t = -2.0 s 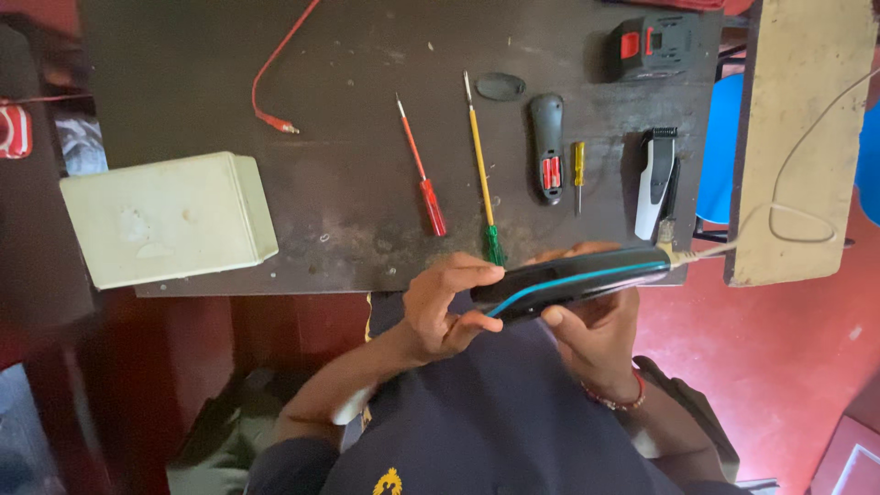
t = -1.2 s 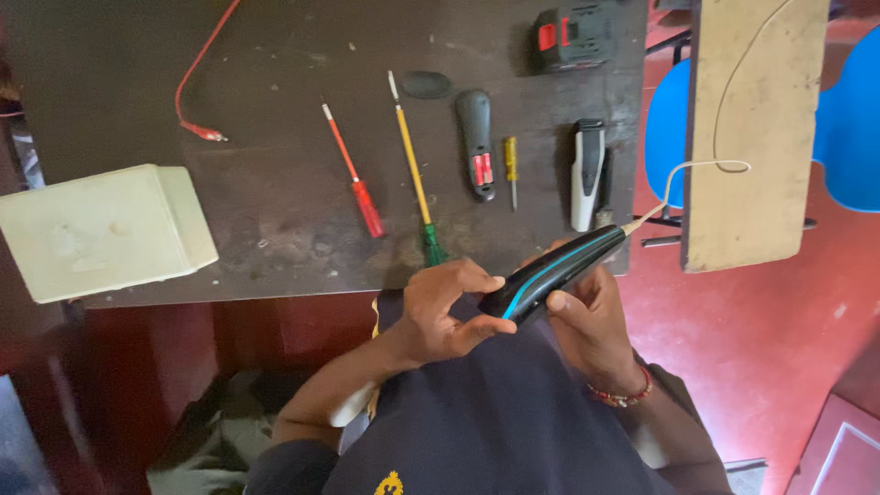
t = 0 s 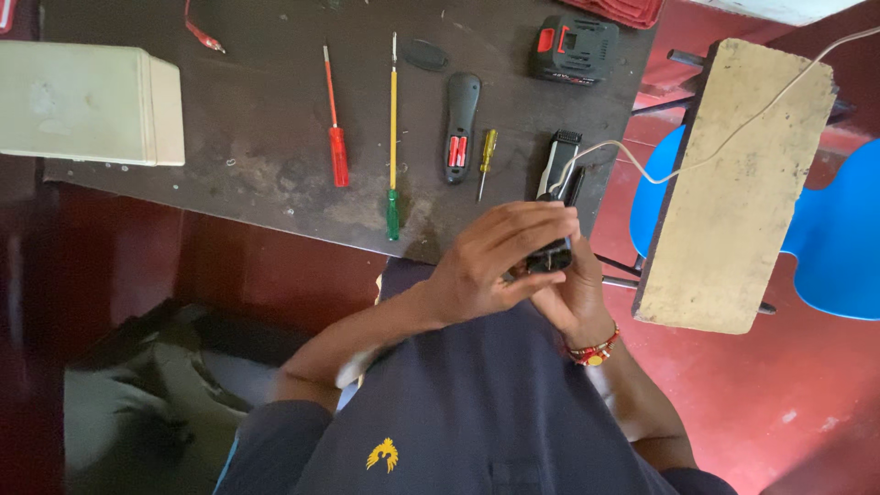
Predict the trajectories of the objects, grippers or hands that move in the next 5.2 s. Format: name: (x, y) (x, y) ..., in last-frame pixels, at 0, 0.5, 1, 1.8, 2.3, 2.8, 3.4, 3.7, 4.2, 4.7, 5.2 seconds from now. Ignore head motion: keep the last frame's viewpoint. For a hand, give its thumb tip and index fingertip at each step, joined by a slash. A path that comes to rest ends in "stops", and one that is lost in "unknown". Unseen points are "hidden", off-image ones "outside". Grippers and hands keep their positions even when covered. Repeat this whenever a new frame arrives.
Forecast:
black and teal hair trimmer with white cord: (549, 247) (529, 244) (528, 230) (363, 109) (301, 125) (303, 138) (339, 135) (410, 160) (470, 209) (493, 211) (498, 220)
left hand: (561, 279)/(568, 221) (548, 271)/(553, 206) (548, 268)/(565, 200) (332, 79)/(360, 64) (248, 85)/(292, 88) (263, 89)/(307, 95) (322, 101)/(353, 102) (414, 155)/(437, 129) (444, 176)/(500, 168) (470, 188)/(513, 179) (485, 203)/(522, 196)
right hand: (581, 230)/(551, 219) (525, 254)/(520, 250) (517, 264)/(529, 238) (534, 268)/(559, 240) (452, 170)/(449, 154) (447, 143)/(439, 129) (509, 292)/(515, 291) (545, 295)/(551, 293) (633, 278)/(645, 275) (550, 214)/(546, 205) (535, 213)/(537, 205)

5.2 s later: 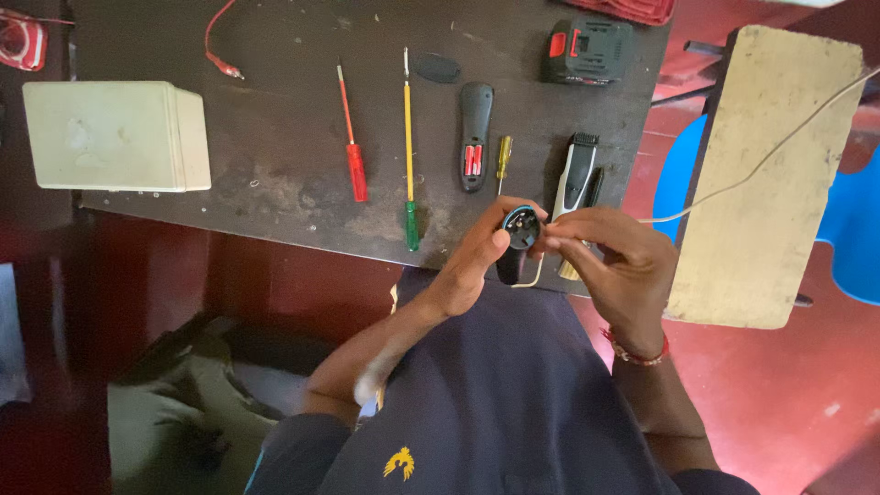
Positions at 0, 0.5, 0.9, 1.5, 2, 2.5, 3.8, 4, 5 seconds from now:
black and teal hair trimmer with white cord: (516, 245) (528, 239) (538, 219) (520, 231) (523, 233) (527, 233) (549, 244) (549, 245) (548, 251)
left hand: (501, 231)/(538, 218) (522, 223)/(553, 214) (538, 216)/(551, 201) (520, 202)/(550, 205) (523, 205)/(553, 208) (534, 212)/(558, 208) (552, 222)/(588, 200) (555, 222)/(587, 200) (558, 234)/(587, 214)
right hand: (552, 235)/(553, 227) (572, 232)/(569, 224) (557, 225)/(559, 216) (553, 219)/(558, 210) (562, 216)/(562, 210) (565, 222)/(569, 212) (575, 233)/(579, 221) (573, 233)/(575, 223) (580, 245)/(577, 240)

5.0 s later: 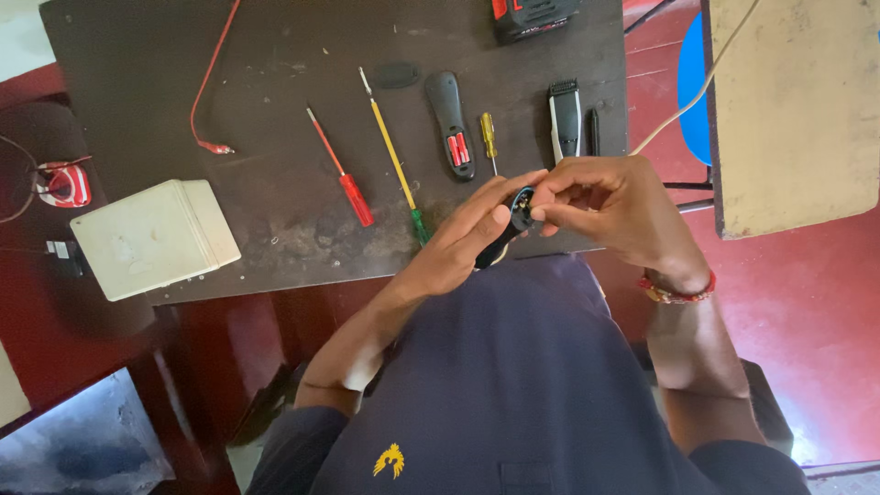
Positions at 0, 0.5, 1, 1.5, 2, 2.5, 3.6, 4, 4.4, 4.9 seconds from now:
black and teal hair trimmer with white cord: (507, 227) (498, 234) (499, 234) (488, 230) (482, 240) (479, 242) (291, 188) (287, 172) (338, 176) (361, 182)
long yellow screwdriver with green handle: (393, 158) (393, 158) (393, 158) (393, 158) (393, 158) (393, 158) (393, 158) (507, 298) (603, 301) (559, 298)
left hand: (503, 209)/(541, 175) (501, 202)/(536, 180) (503, 201)/(537, 183) (488, 184)/(540, 181) (485, 179)/(546, 189) (473, 203)/(522, 217) (215, 167)/(270, 157) (232, 148)/(297, 155) (298, 160)/(376, 156) (351, 192)/(385, 176)
right hand: (542, 209)/(538, 205) (534, 207)/(535, 201) (533, 205)/(539, 202) (527, 202)/(534, 194) (550, 202)/(549, 200) (542, 241)/(546, 219) (446, 225)/(455, 210) (599, 366)/(607, 344) (697, 407)/(710, 372) (665, 397)/(671, 354)

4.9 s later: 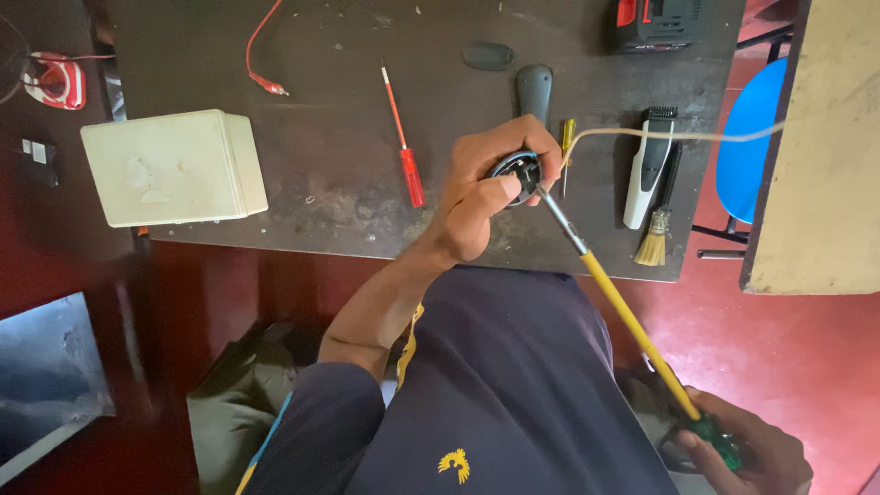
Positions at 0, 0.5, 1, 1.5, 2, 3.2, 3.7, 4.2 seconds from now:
black and teal hair trimmer with white cord: (517, 179) (527, 183) (527, 184) (531, 174) (524, 170) (515, 168) (491, 194) (467, 200)
long yellow screwdriver with green handle: (638, 331) (630, 339) (623, 342) (629, 339) (642, 325) (630, 289) (624, 214) (409, 174)
left hand: (509, 187)/(540, 178) (523, 201)/(547, 188) (526, 194)/(552, 185) (529, 186)/(554, 174) (526, 179)/(554, 160) (548, 146)/(552, 140) (515, 160)/(518, 161) (435, 151)/(484, 166)
right hand: (689, 437)/(701, 399) (678, 447)/(689, 410) (673, 464)/(682, 426) (686, 467)/(691, 424) (698, 454)/(700, 412) (682, 415)/(680, 371) (631, 330)/(639, 301) (488, 275)/(500, 238)

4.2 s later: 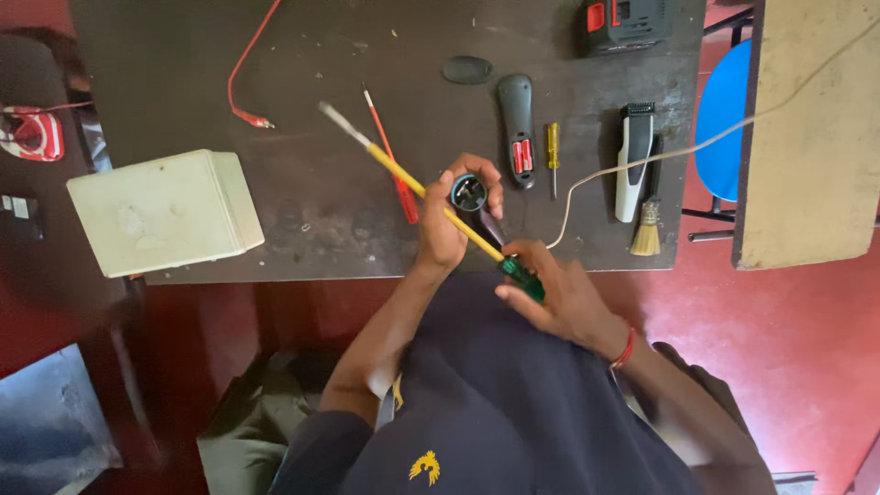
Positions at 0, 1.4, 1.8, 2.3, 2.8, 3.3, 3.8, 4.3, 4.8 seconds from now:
black and teal hair trimmer with white cord: (478, 214) (536, 229) (574, 239) (587, 248) (583, 256) (584, 263) (585, 259) (564, 215) (482, 222)
long yellow screwdriver with green handle: (433, 202) (476, 199) (531, 200) (544, 200) (550, 208) (551, 217) (548, 218) (550, 201) (566, 196)
left hand: (444, 171)/(491, 180) (524, 190)/(543, 186) (583, 196)/(591, 204) (601, 207)/(602, 214) (607, 219)/(604, 222) (609, 227)/(603, 228) (605, 230)/(595, 232) (592, 220)/(562, 200) (557, 209)/(549, 182)
right hand: (505, 284)/(512, 248) (596, 198)/(596, 190) (618, 231)/(615, 222) (612, 232)/(614, 216) (617, 240)/(612, 231) (611, 246)/(616, 242) (615, 238)/(609, 233) (590, 211)/(567, 208) (538, 201)/(524, 191)

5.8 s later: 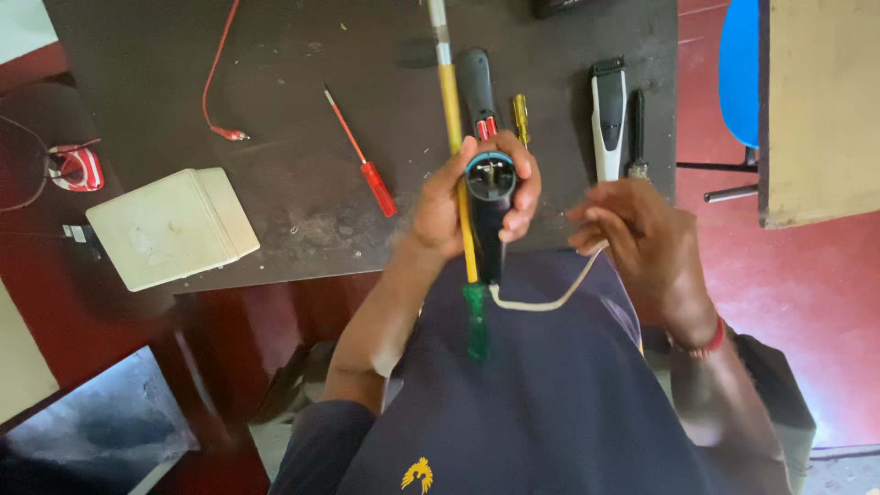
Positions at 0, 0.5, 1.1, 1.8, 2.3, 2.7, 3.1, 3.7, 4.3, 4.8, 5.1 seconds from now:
black and teal hair trimmer with white cord: (490, 217) (492, 244) (492, 247) (501, 251) (509, 256) (510, 256) (512, 261) (509, 253) (510, 248) (509, 273) (510, 275)
long yellow screwdriver with green handle: (458, 172) (477, 199) (479, 208) (488, 212) (501, 214) (505, 216) (511, 218) (508, 209) (507, 207) (513, 233) (515, 241)
left hand: (462, 139)/(515, 178) (480, 165)/(523, 209) (482, 170)/(526, 202) (522, 237)/(529, 202) (540, 248)/(535, 216) (540, 253)/(536, 215) (546, 264)/(540, 219) (539, 251)/(539, 212) (518, 212)/(549, 200) (538, 246)/(553, 235) (540, 249)/(555, 244)
right hand: (596, 210)/(596, 200) (594, 214)/(578, 207) (588, 219)/(575, 211) (590, 222)/(599, 210) (565, 219)/(602, 184) (558, 221)/(591, 175) (559, 230)/(575, 173) (556, 225)/(573, 177) (581, 216)/(584, 199) (576, 254)/(571, 230) (573, 275)/(562, 248)

